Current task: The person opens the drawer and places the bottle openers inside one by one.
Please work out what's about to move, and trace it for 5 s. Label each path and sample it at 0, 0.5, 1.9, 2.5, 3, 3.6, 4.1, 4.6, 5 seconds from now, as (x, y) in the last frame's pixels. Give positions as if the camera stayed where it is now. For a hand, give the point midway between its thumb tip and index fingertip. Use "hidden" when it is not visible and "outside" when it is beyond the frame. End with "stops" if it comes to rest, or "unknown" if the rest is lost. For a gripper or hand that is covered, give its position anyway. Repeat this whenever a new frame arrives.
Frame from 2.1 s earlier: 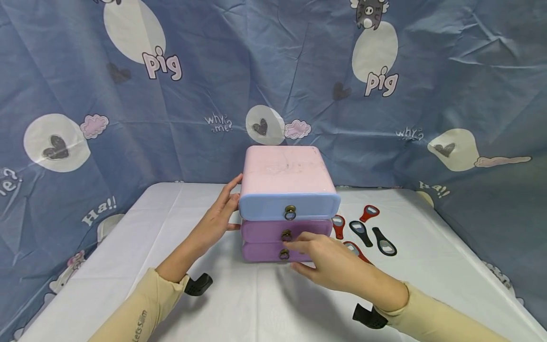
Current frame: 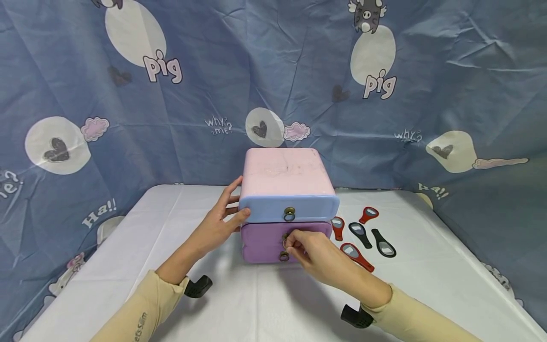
purple drawer with ring pull: (282, 236) (285, 240) (289, 261) stops
right hand: (282, 250) (284, 260) (289, 309) (308, 303) (342, 257) (354, 227) (347, 238) (346, 243) (345, 244)

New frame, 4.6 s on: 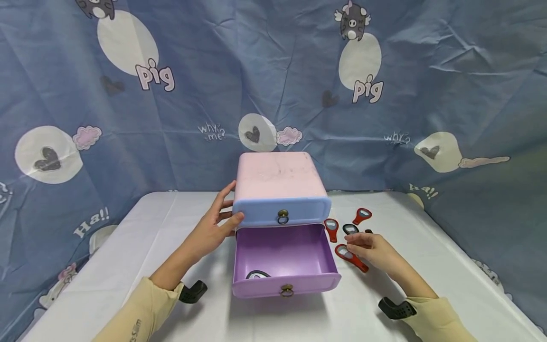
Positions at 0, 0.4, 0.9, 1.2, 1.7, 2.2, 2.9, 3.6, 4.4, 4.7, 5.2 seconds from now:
red bottle opener: (350, 256) (350, 256) (350, 255) (350, 255) (351, 257) (352, 257) (352, 254) (354, 238) (340, 226) (342, 223) (335, 222)
right hand: (339, 244) (339, 245) (338, 249) (338, 250) (338, 253) (339, 255) (345, 248) (348, 230) (332, 216) (334, 212) (328, 212)

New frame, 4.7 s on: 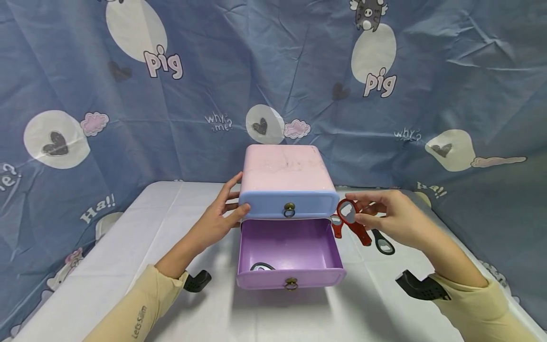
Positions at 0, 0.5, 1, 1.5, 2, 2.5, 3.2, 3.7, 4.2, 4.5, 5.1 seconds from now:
red bottle opener: (352, 219) (345, 219) (316, 226) (292, 237) (281, 245) (273, 254) stops
right hand: (342, 208) (336, 208) (307, 215) (281, 227) (267, 236) (260, 247) (264, 243) (286, 228) (323, 200) (340, 190) (360, 190)

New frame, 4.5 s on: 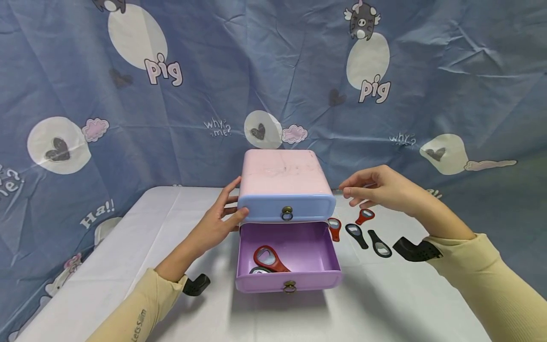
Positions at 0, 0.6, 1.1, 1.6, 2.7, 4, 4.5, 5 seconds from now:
black bottle opener: (379, 245) (379, 245) (379, 245) (379, 245) (380, 245) (389, 246) (392, 233) (385, 223)
right hand: (336, 193) (356, 193) (372, 213) (373, 233) (371, 243) (383, 239) (385, 226) (377, 213)

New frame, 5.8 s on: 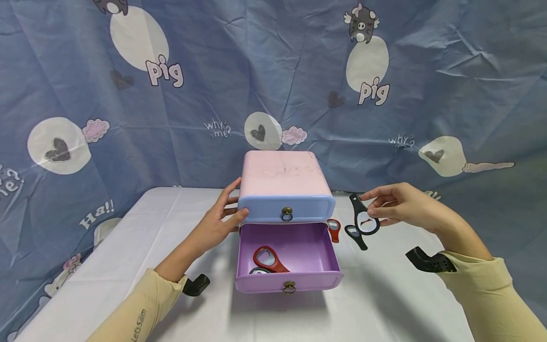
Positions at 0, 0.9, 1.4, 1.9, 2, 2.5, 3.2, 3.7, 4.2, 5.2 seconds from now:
black bottle opener: (364, 217) (350, 222) (352, 229) (348, 234) (343, 235) (323, 242) (302, 256) (291, 261) stops
right hand: (357, 207) (341, 213) (343, 217) (339, 224) (335, 225) (313, 234) (292, 251) (283, 258) (281, 257) (299, 234)

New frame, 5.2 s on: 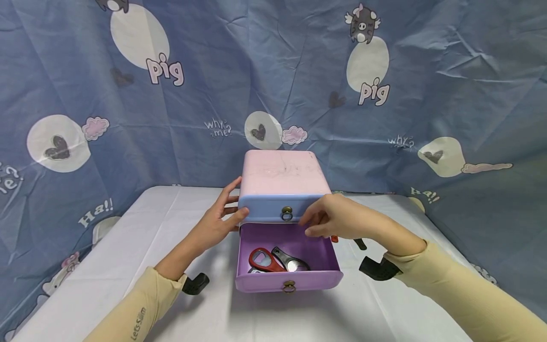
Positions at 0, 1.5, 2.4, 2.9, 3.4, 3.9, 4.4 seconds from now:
right hand: (299, 233) (344, 200) (332, 211) (330, 218) (325, 224) stops

